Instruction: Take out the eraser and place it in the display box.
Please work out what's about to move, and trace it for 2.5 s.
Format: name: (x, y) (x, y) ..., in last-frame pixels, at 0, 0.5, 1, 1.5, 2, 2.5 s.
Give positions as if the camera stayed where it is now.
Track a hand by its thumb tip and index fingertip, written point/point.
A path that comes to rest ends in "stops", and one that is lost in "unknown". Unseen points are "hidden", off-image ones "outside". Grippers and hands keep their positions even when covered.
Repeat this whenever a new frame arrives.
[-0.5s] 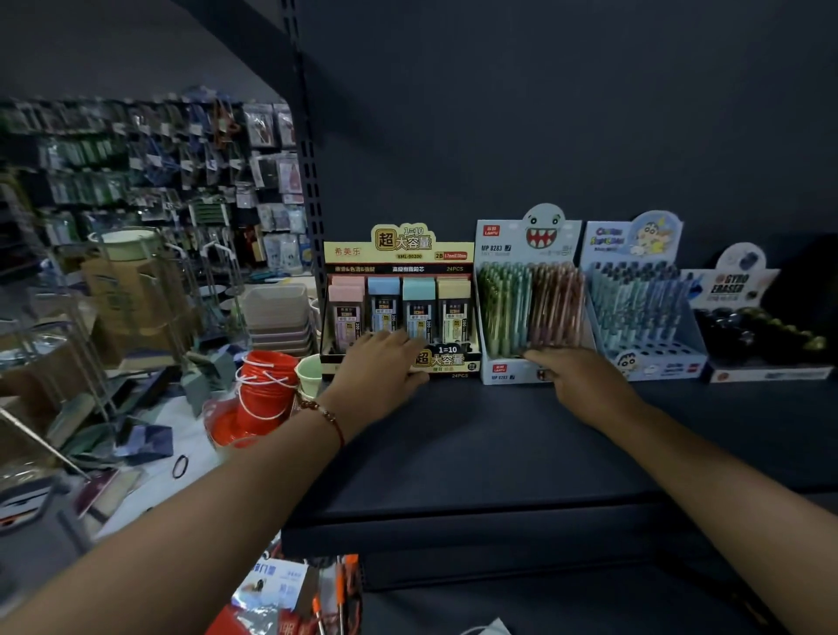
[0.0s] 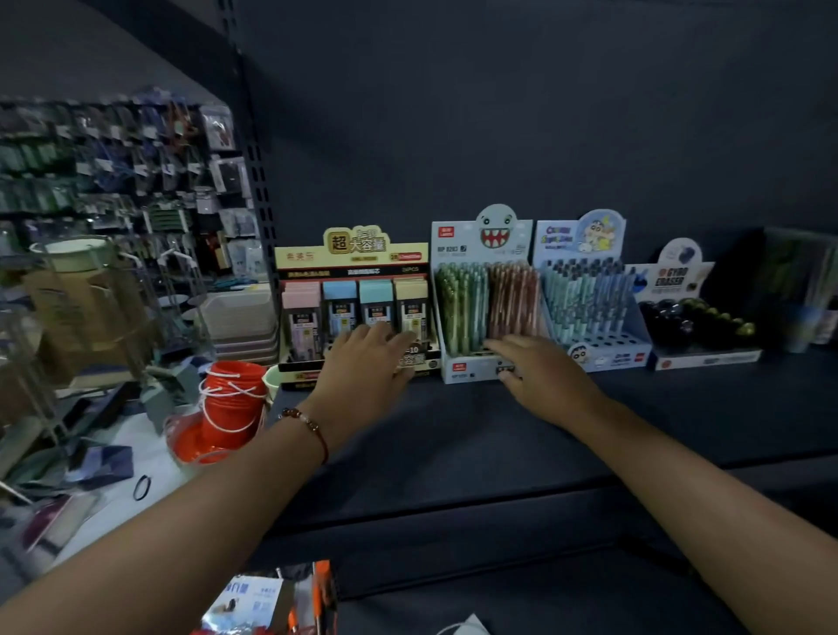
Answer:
left hand: (414, 364)/(414, 325) (526, 364)/(517, 339) (528, 359)/(521, 336) (584, 354)/(586, 328) (578, 354)/(584, 336) (579, 353)/(585, 336)
right hand: (501, 369)/(485, 337) (578, 360)/(586, 342) (576, 358)/(578, 337) (676, 369)/(665, 342) (683, 357)/(660, 352) (678, 355)/(655, 350)

